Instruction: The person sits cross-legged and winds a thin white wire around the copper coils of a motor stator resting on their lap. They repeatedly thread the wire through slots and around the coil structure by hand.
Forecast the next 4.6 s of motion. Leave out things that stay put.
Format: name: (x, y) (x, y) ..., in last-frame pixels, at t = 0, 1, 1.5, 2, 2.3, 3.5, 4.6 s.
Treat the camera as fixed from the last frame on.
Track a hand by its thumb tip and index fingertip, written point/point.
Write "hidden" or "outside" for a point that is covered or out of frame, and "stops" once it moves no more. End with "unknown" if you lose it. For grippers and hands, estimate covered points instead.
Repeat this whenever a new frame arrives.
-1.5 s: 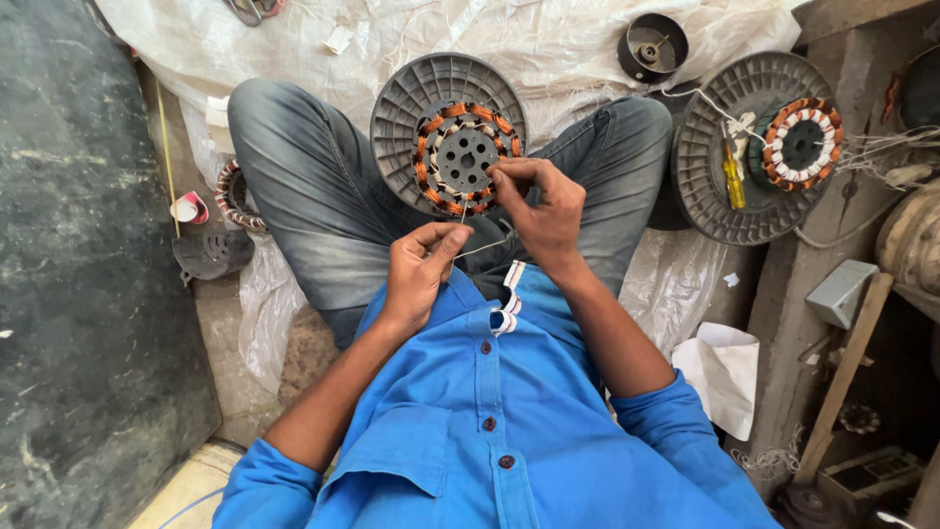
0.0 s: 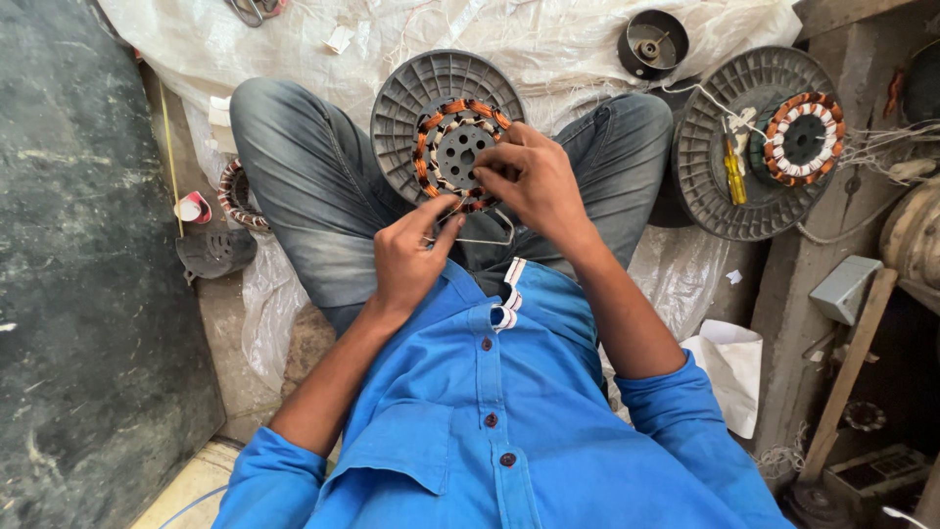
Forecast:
thin white wire: (488, 242) (456, 227) (471, 215) (484, 193) (473, 165) (470, 160) (552, 232)
left hand: (462, 219)/(453, 195) (480, 253)/(489, 252) (472, 235)/(490, 232) (481, 196)/(499, 202) (434, 121)/(430, 108) (457, 204)/(456, 189) (458, 220)/(466, 191)
right hand: (478, 173)/(478, 158) (497, 235)/(490, 225) (491, 238)/(480, 214) (481, 224)/(483, 208) (478, 213)/(480, 205) (470, 191)/(475, 180) (648, 224)/(627, 228)

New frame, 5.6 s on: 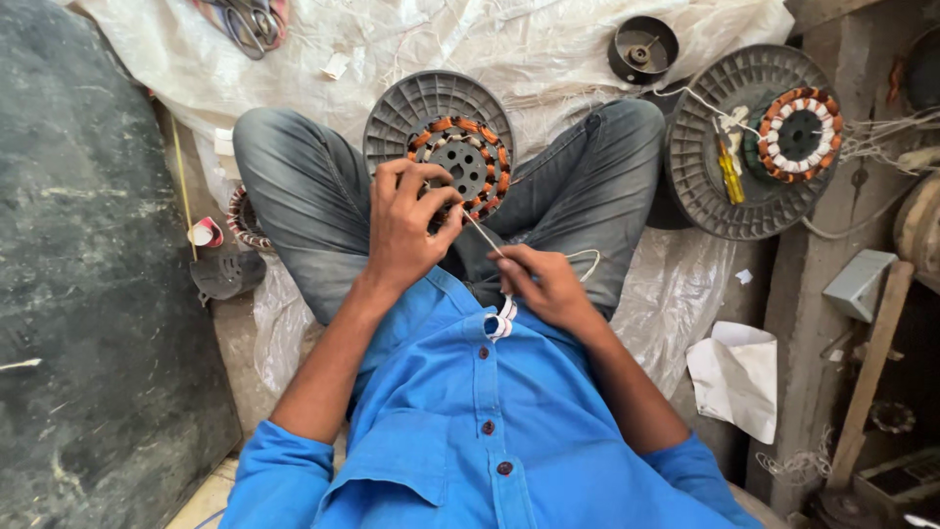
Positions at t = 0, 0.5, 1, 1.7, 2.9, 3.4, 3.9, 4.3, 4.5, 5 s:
thin white wire: (502, 254) (459, 262) (495, 290) (520, 274) (511, 328) (509, 280) (530, 268) (531, 266) (535, 271) (480, 272)
left hand: (459, 211)/(453, 202) (445, 212)/(450, 201) (494, 285)/(501, 269) (499, 290)/(495, 282) (496, 286)/(492, 280) (507, 285)/(502, 276) (503, 288)/(500, 279) (499, 283)/(498, 276) (493, 269)/(489, 246) (468, 249)/(470, 240)
right hand: (502, 263)/(491, 254) (472, 299)/(450, 289) (503, 315)/(497, 304) (644, 236)/(648, 222) (621, 217)/(596, 220) (532, 289)/(508, 283) (604, 244)/(606, 230) (692, 190)/(686, 174) (663, 172)/(678, 146) (486, 246)/(486, 232)

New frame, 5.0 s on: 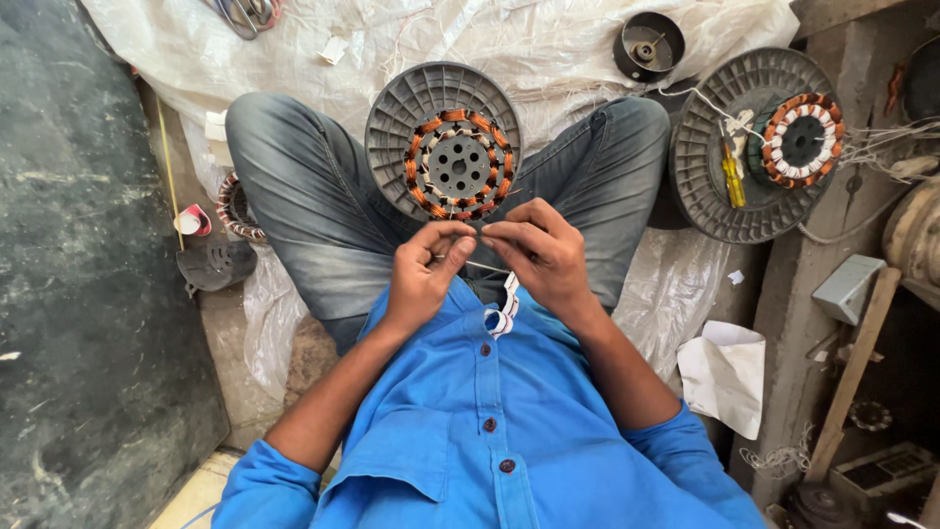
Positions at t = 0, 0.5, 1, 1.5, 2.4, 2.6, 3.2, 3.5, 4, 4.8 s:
thin white wire: (482, 266) (474, 275) (473, 251) (467, 252) (468, 230) (470, 233) (457, 234) (450, 233) (456, 202) (470, 188)
left hand: (470, 243)/(471, 233) (465, 239)/(467, 239) (441, 227)/(448, 227) (443, 234)/(451, 232) (451, 223)/(455, 205) (455, 222)/(456, 208) (465, 271)/(470, 268) (454, 263)/(462, 262) (424, 204)/(456, 213) (472, 161)/(489, 176)
right hand: (488, 240)/(489, 225) (499, 243)/(502, 235) (506, 190)/(507, 184) (485, 179)/(487, 172) (464, 179)/(466, 165) (461, 178)/(465, 168) (477, 216)/(466, 198) (465, 236)/(455, 223) (532, 218)/(533, 210) (457, 228)/(467, 214)

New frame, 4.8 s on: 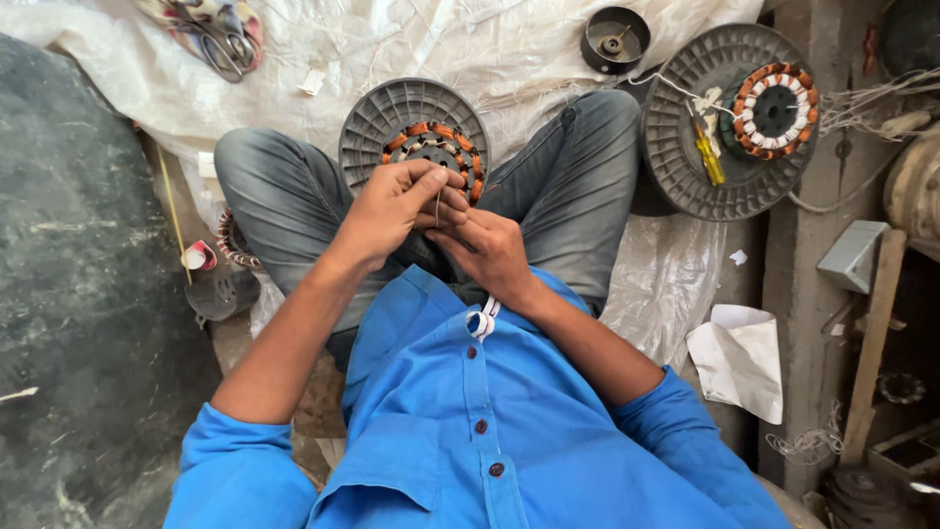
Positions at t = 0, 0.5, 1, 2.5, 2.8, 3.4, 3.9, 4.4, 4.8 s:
thin white wire: (439, 198) (443, 193) (431, 175) (429, 176) (441, 214) (483, 219) (441, 234) stops
left hand: (437, 172)/(458, 185) (441, 169)/(451, 181) (418, 201)/(416, 184) (429, 226)/(428, 204) (431, 224)/(430, 205) (423, 212)/(423, 198) stops
right hand: (431, 238)/(439, 224) (441, 228)/(444, 219) (441, 219)/(443, 208) (435, 193)/(439, 185) (464, 206)/(461, 205) (514, 229)/(543, 181) (446, 250)/(443, 244) (433, 269)/(425, 262) (450, 266)/(428, 248)

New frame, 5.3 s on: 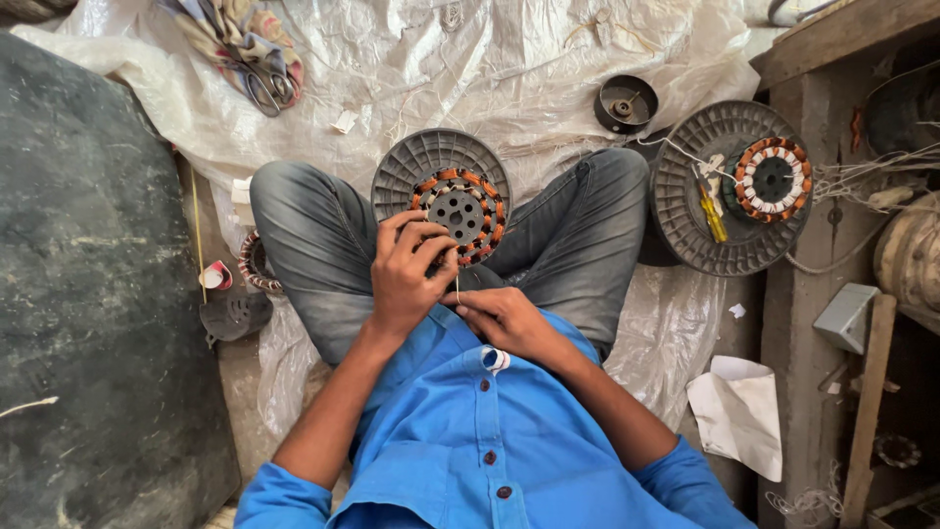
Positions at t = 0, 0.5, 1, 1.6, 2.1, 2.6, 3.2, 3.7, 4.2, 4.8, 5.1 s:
thin white wire: (458, 287) (458, 291) (512, 309) (509, 288) (525, 289) (472, 312) (479, 295) (468, 305) (471, 296) (466, 285) (467, 285)
left hand: (451, 252)/(449, 241) (444, 253)/(448, 244) (497, 328)/(503, 313) (499, 321)/(500, 309) (498, 314)/(499, 303) (478, 302)/(470, 263) (471, 293)/(471, 280) (454, 283)/(456, 282) stops
right hand: (460, 312)/(444, 297) (461, 327)/(444, 312) (559, 306)/(554, 296) (620, 227)/(605, 228) (609, 230)/(598, 214) (510, 276)/(504, 269) (503, 283)/(506, 270) (488, 279)/(486, 267) (475, 270)/(477, 265) (468, 242)/(468, 237) (467, 241)/(471, 238)

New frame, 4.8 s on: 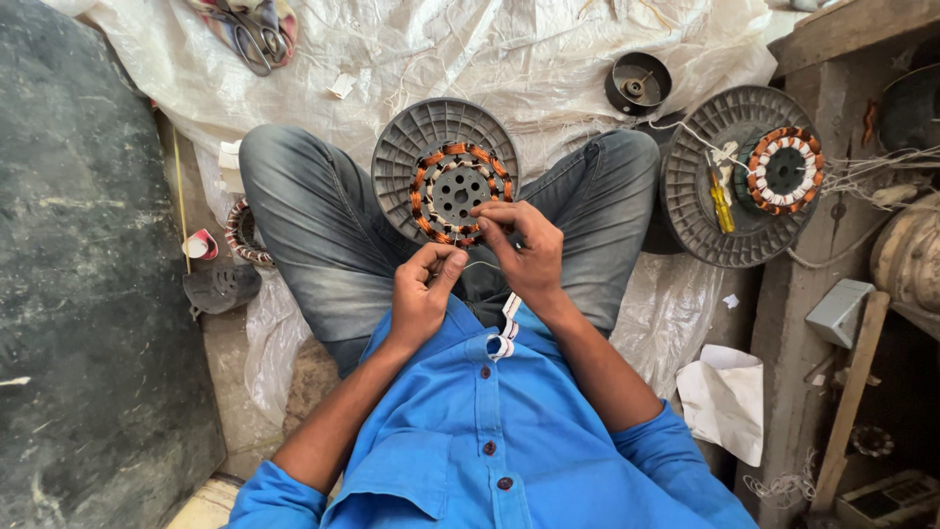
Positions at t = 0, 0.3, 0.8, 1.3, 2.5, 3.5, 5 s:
thin white wire: (479, 263) (479, 263) (479, 265) (469, 256) (470, 252) (481, 217) (464, 220)
left hand: (461, 257)/(465, 257) (462, 257)/(467, 258) (461, 258)/(466, 260) (455, 248)/(450, 237) (478, 278)/(484, 277) (484, 229)/(482, 217) (463, 250)/(474, 224)
right hand: (484, 219)/(485, 213) (484, 218)/(488, 214) (480, 224)/(485, 219) (477, 203)/(481, 195) (482, 262)/(472, 248) (477, 246)/(480, 233) (472, 213)/(477, 204)

